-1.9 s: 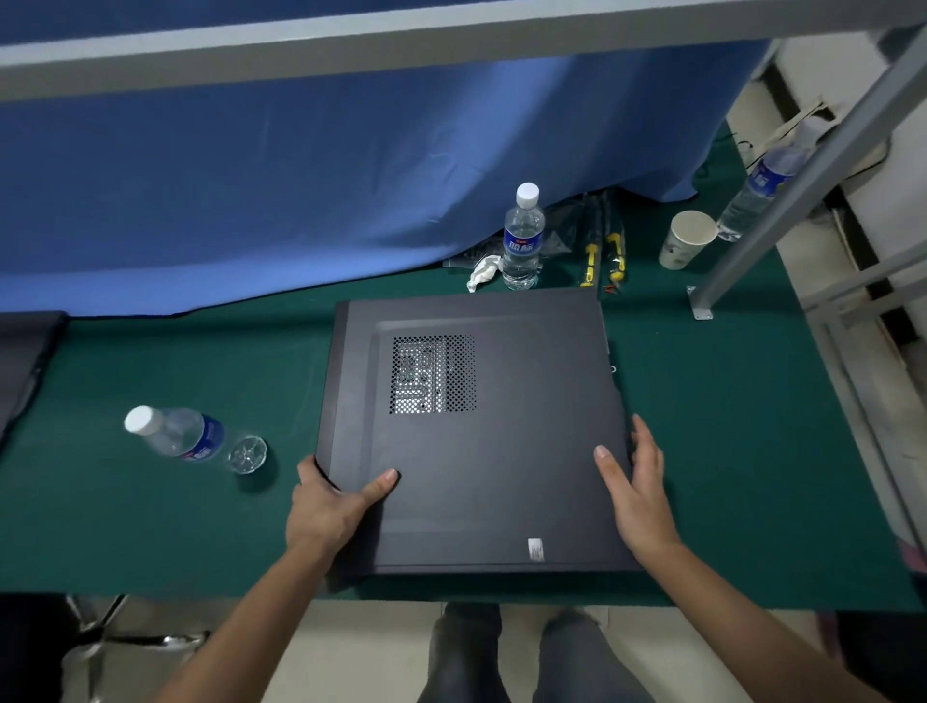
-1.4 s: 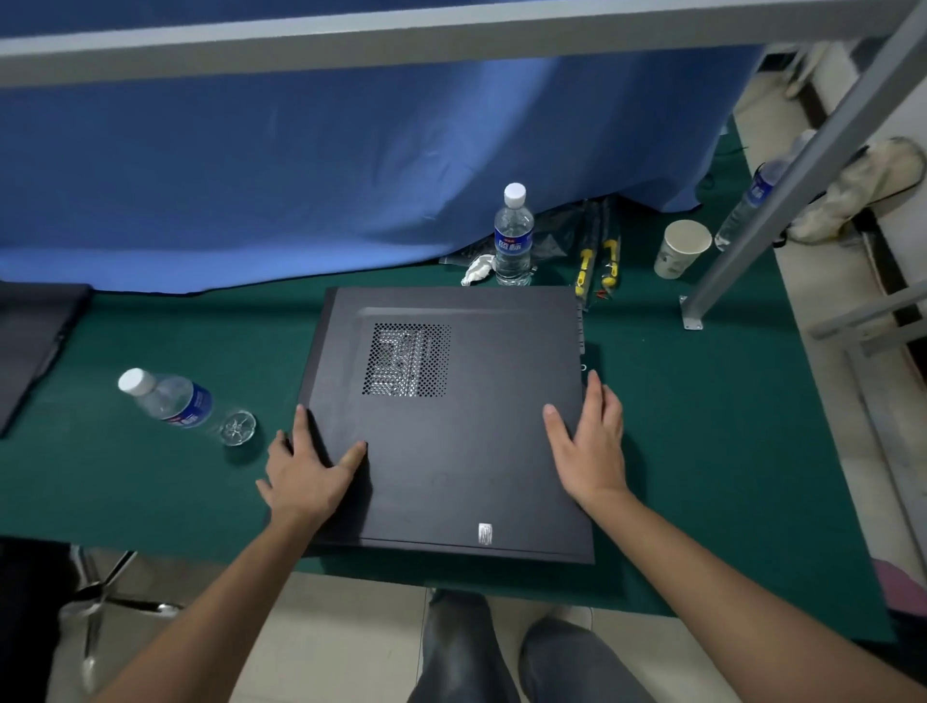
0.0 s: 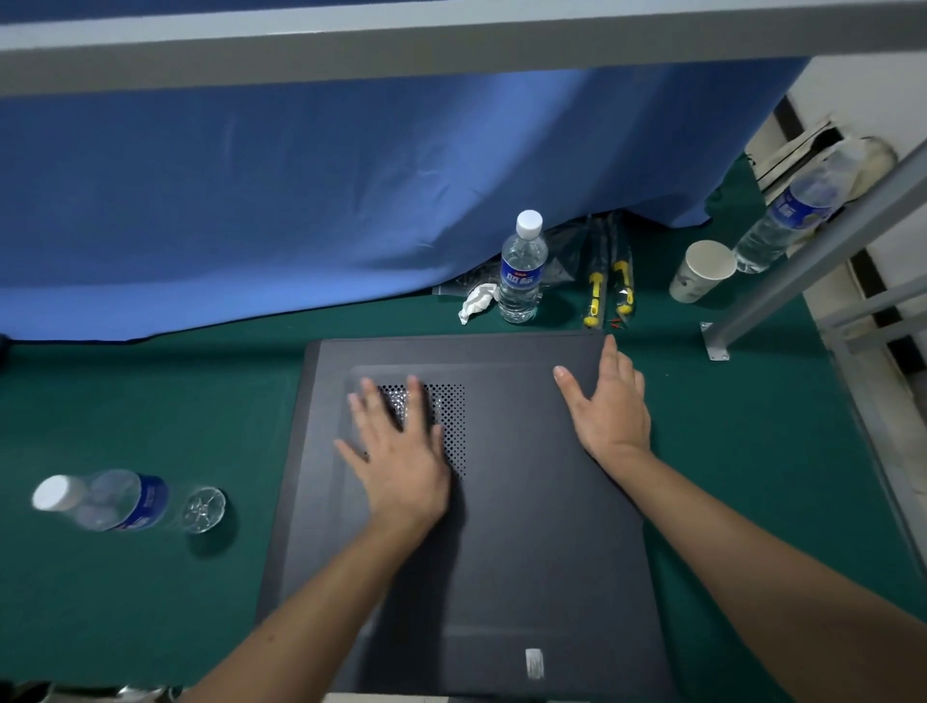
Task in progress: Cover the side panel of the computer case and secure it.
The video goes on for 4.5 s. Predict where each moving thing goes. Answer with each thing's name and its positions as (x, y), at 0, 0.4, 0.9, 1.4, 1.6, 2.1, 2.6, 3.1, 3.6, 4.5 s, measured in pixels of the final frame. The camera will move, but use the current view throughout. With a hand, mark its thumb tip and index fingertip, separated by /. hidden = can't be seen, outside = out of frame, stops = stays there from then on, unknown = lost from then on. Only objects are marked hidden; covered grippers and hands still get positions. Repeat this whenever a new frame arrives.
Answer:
yellow and green screwdriver: hidden hidden (621, 531) (675, 493) (665, 457) (654, 469) (720, 527) (769, 578) (798, 609) (795, 618)
small metal screw: hidden hidden (640, 470) (640, 470) hidden hidden hidden (701, 585) (682, 571) (691, 588)
left hand: (451, 419)/(416, 374) (549, 448)/(509, 396) (581, 445)/(526, 410) (591, 449)/(530, 412) (593, 450)/(532, 411) (587, 448)/(527, 410) (590, 444)/(550, 420) (740, 615)/(734, 593) (705, 598)/(712, 587) (716, 611)/(723, 598)
right hand: (560, 366)/(614, 335) (627, 383)/(638, 360) (615, 557)/(633, 564) (660, 508)/(666, 504) (640, 466)/(652, 474) (644, 480)/(653, 493) (685, 546)/(687, 552) (728, 595)/(726, 604) (764, 607)/(827, 645) (785, 619)/(828, 640)

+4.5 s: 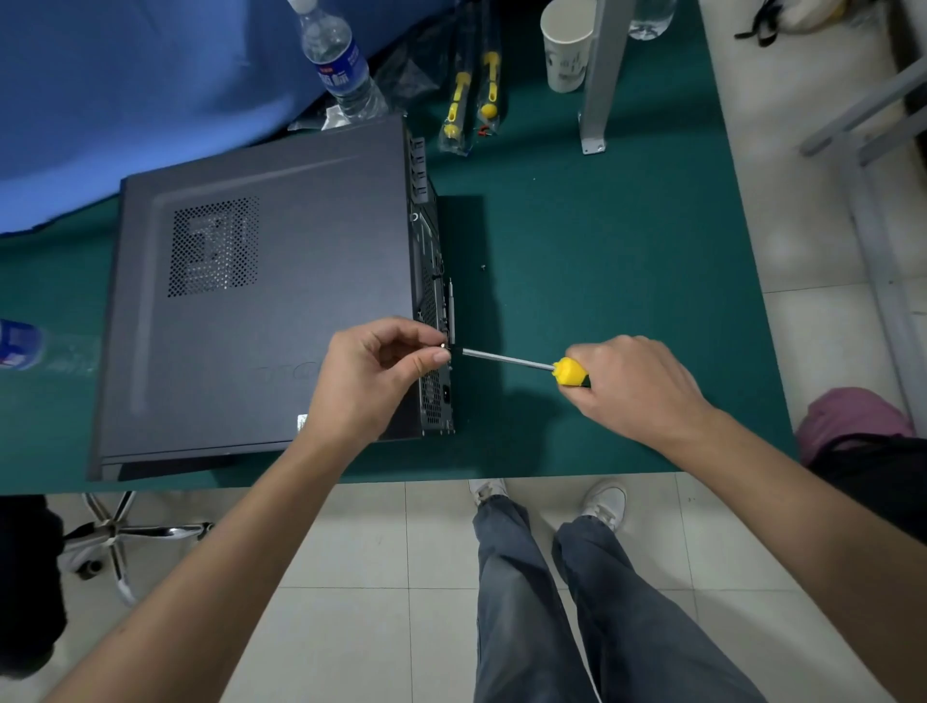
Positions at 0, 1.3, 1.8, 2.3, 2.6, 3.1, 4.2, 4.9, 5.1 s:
yellow and green screwdriver: (569, 371) (550, 293) (548, 314) (539, 326) (536, 327) (534, 323) (533, 322) (537, 326) (532, 319)
small metal screw: (448, 346) (438, 300) (441, 318) (437, 330) (435, 333) (431, 333) stops
left hand: (446, 355)/(442, 339) (429, 297)/(433, 298) (432, 315)/(433, 319) (426, 323)/(429, 325) (424, 324)/(427, 327) (372, 298)/(369, 274) (374, 305)/(362, 272) stops
right hand: (561, 374)/(595, 386) (604, 280)/(607, 269) (603, 299)/(604, 292) (591, 321)/(592, 305) (590, 325)/(588, 308) (580, 316)/(583, 305) (576, 306)/(581, 309) (578, 296)/(584, 319) (577, 292)/(586, 301)

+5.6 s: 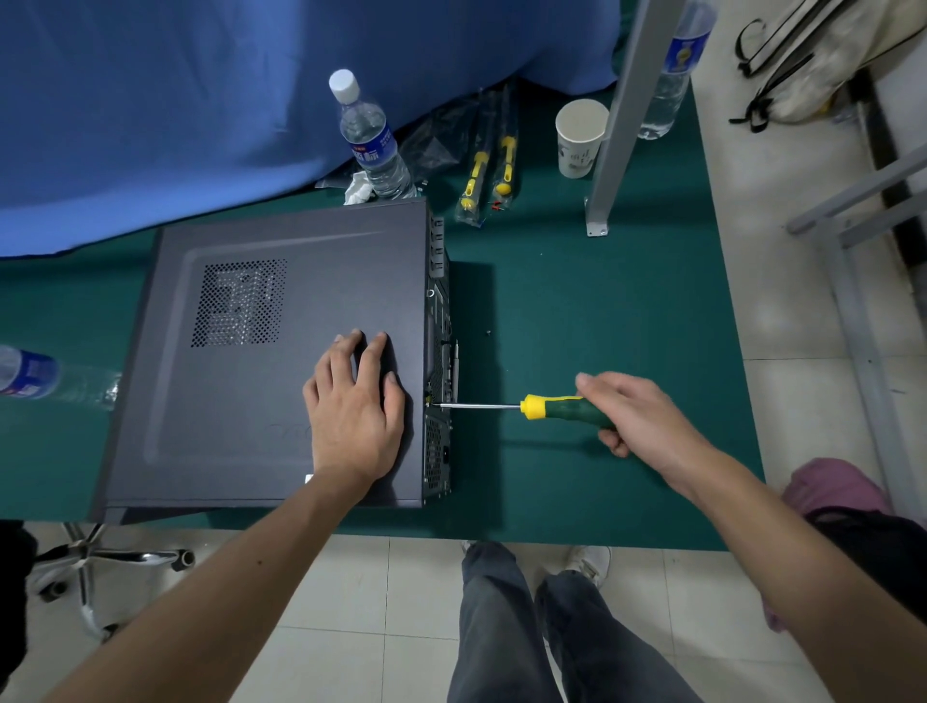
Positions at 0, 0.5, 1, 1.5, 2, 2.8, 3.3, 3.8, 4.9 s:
right hand: (577, 383)/(581, 405) (581, 388)/(585, 388) (580, 374)/(588, 407) (578, 384)/(581, 399) (578, 393)/(583, 377) (582, 400)/(587, 387) (578, 383)/(582, 395) (569, 374)/(580, 404) (568, 385)/(569, 406)

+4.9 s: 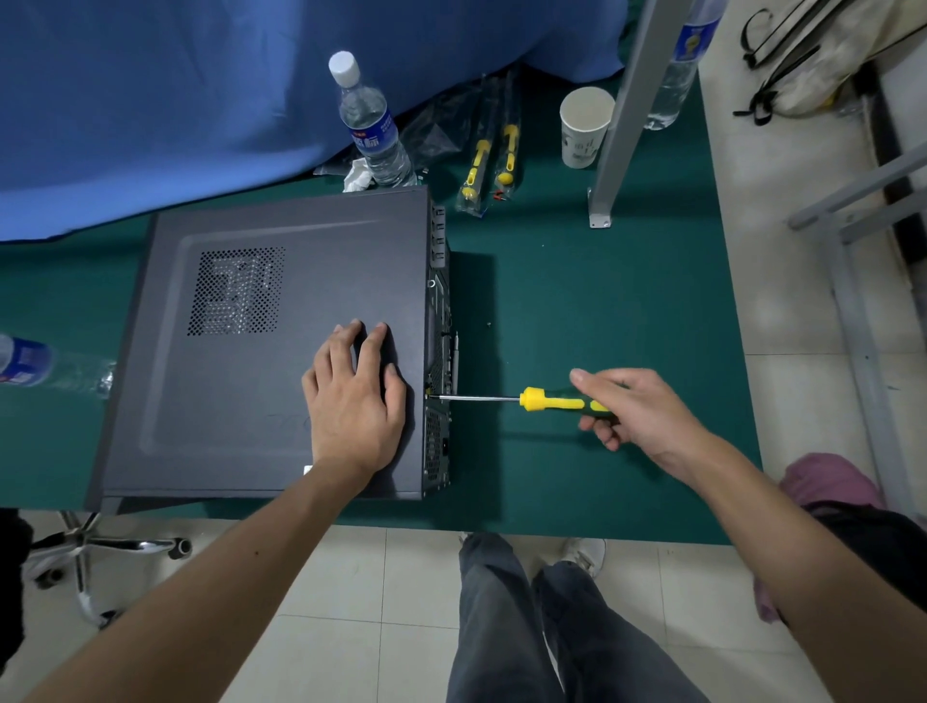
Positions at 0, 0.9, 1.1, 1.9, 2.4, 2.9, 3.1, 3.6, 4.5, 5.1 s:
yellow and green screwdriver: (533, 399) (532, 406) (544, 402) (533, 363) (499, 300) (502, 292) (497, 276) (411, 267) (391, 309) (416, 284)
small metal screw: (490, 322) (490, 322) (490, 322) (490, 322) hidden hidden hidden (404, 308) (154, 263) (252, 281)
left hand: (386, 368)/(375, 332) (388, 369)/(375, 333) (387, 372)/(376, 338) (377, 312)/(364, 275) (385, 287)/(365, 251) (381, 289)/(362, 253) (386, 297)/(373, 266) (364, 323)/(366, 299) (87, 305)/(20, 279) (194, 304)/(140, 301)
right hand: (567, 379)/(568, 400) (560, 384)/(564, 413) (577, 386)/(577, 414) (516, 384)/(529, 401) (486, 319)/(495, 331) (475, 313)/(478, 316) (463, 298)/(465, 305) (365, 302)/(375, 324) (384, 326)/(470, 348) (476, 347)/(484, 327)

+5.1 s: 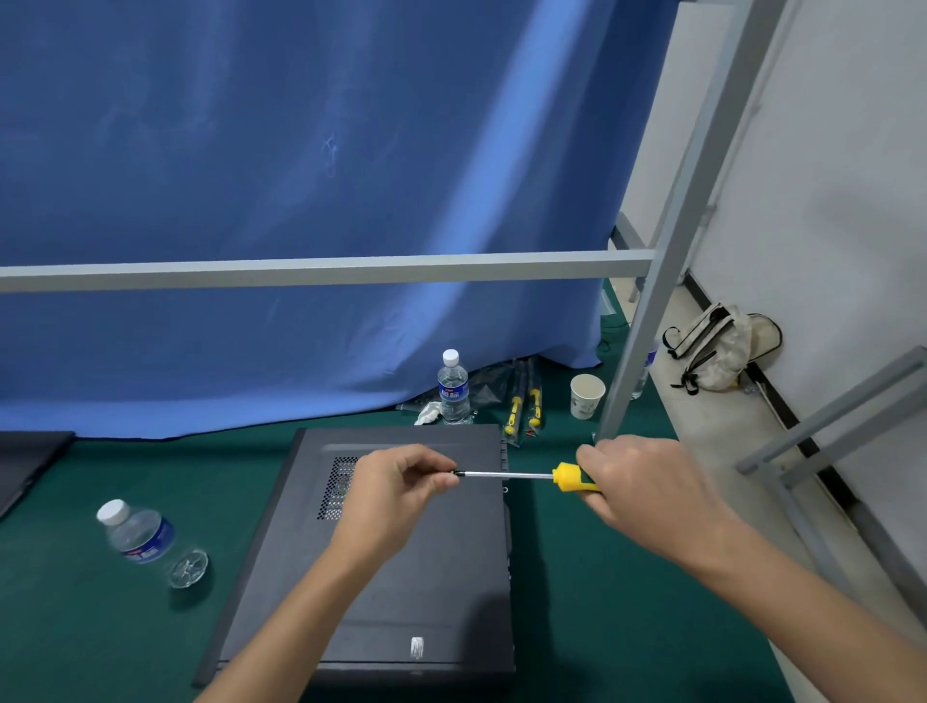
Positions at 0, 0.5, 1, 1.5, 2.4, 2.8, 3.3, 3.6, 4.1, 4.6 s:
yellow and green screwdriver: (568, 477) (590, 460) (603, 484) (583, 445) (567, 445) stops
small metal screw: (458, 473) (498, 477) (525, 487) (519, 433) (508, 441) stops
left hand: (454, 480)/(456, 474) (493, 482)/(495, 488) (517, 486)/(521, 489) (512, 433)/(519, 430) (506, 442)/(506, 440) (505, 442)/(508, 440) (484, 431)/(479, 427) stops
right hand: (595, 513)/(612, 496) (620, 441)/(627, 448) (639, 472)/(637, 474) (616, 446)/(617, 441) (597, 442)/(599, 436) (597, 445)/(599, 439) (590, 447)/(595, 433) (591, 429)/(588, 442) stops

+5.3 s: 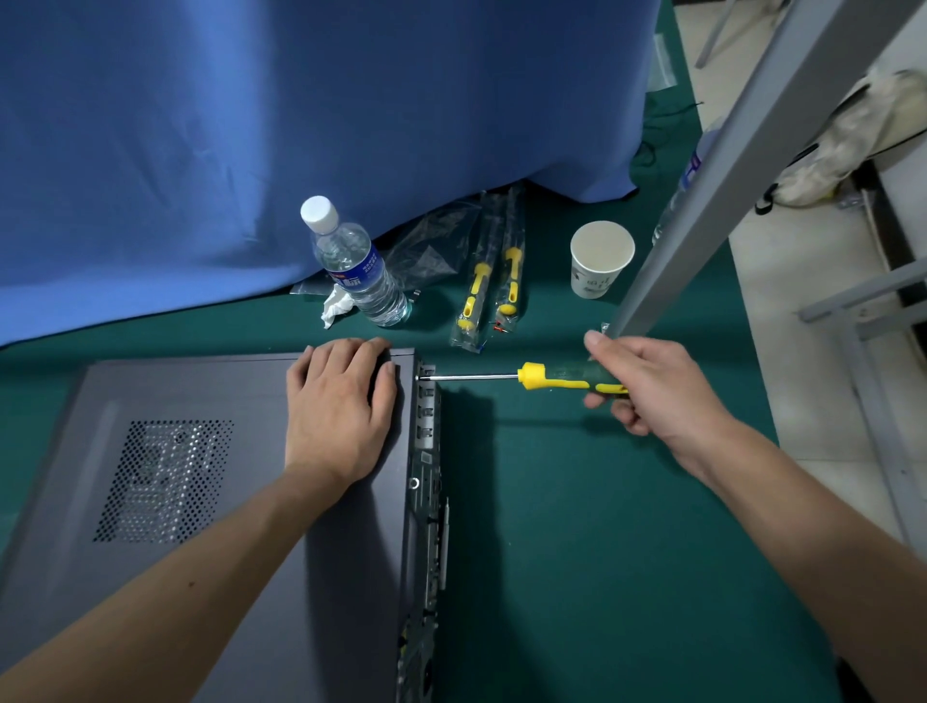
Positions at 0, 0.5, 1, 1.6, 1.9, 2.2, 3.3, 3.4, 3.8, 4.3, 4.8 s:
yellow and green screwdriver: (532, 375) (532, 374) (532, 371) (531, 371) (529, 371) (530, 369) (529, 371) (530, 372) (530, 377) (528, 372) (531, 437)
right hand: (584, 340)/(584, 366) (581, 361)/(584, 355) (591, 334)/(590, 359) (590, 354)/(591, 350) (585, 350)/(581, 354) (584, 335)/(585, 362) (583, 369)/(578, 357) (579, 368)/(576, 359) (569, 376)/(572, 362) (565, 366)/(562, 365) (561, 469)/(560, 466)

